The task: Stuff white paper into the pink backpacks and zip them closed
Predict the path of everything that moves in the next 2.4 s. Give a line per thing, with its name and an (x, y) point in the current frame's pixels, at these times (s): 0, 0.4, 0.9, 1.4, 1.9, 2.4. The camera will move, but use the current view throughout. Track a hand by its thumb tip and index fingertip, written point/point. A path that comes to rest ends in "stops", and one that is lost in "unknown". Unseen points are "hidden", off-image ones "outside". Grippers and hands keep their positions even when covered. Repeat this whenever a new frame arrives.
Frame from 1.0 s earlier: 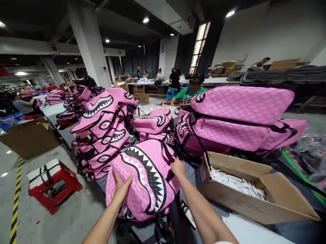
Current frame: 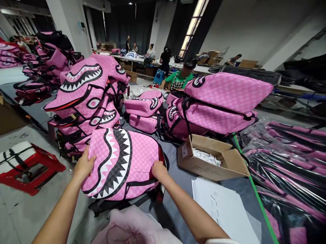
pink checkered shark-mouth backpack: (122, 165) (125, 165) (117, 171) (126, 169) (134, 166) (132, 163)
left hand: (94, 154)/(89, 144) (96, 152)/(91, 146) (149, 174)/(139, 151) (145, 164)/(139, 153) (148, 163)/(140, 153) (138, 162)/(132, 154)
right hand: (150, 166)/(152, 162) (155, 150)/(156, 150) (156, 147)/(149, 146) (181, 152)/(181, 145) (194, 159)/(194, 159) (192, 159)/(195, 160)

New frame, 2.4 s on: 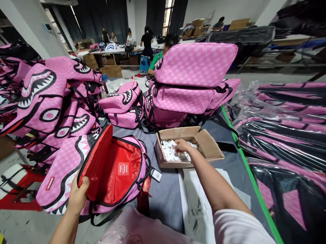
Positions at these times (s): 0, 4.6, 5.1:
thin white paper sheet: (206, 202) hidden (231, 220)

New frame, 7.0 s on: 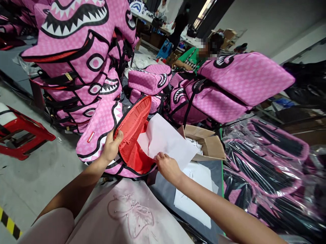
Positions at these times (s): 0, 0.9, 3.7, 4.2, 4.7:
pink checkered shark-mouth backpack: (116, 139) hidden (124, 140) (128, 142) (125, 138)
thin white paper sheet: (167, 142) (157, 152) (151, 147) (153, 151) (147, 147)
right hand: (158, 162)/(156, 159) (138, 151)/(142, 138) (160, 144)/(159, 145) (162, 167)/(163, 162) (159, 166)/(152, 158)

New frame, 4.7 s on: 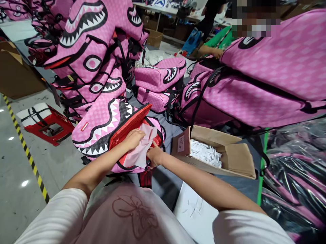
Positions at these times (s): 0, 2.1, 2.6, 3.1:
pink checkered shark-mouth backpack: (118, 134) (121, 132) (122, 133) (126, 134)
right hand: (152, 168)/(147, 158) (162, 140)/(161, 139) (161, 139)/(161, 139) (165, 136)/(164, 135)

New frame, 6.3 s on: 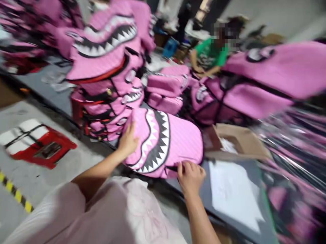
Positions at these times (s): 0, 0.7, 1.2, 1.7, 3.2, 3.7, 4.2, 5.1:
pink checkered shark-mouth backpack: (160, 144) (164, 146) (167, 145) (255, 191) (161, 140) (180, 144) (211, 150) (239, 168)
left hand: (138, 138)/(135, 122) (141, 136)/(136, 121) (132, 133)/(126, 119) (233, 183)/(259, 141) unknown

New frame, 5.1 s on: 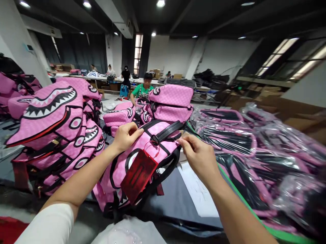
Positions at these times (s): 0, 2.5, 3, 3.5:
pink checkered shark-mouth backpack: (143, 163) (125, 74) (130, 94) (133, 107)
left hand: (142, 131)/(135, 136) (108, 123)/(108, 121) unknown
right hand: (178, 141)/(179, 148) (162, 103)/(163, 95) (178, 164)/(177, 165) (171, 171)/(170, 173)

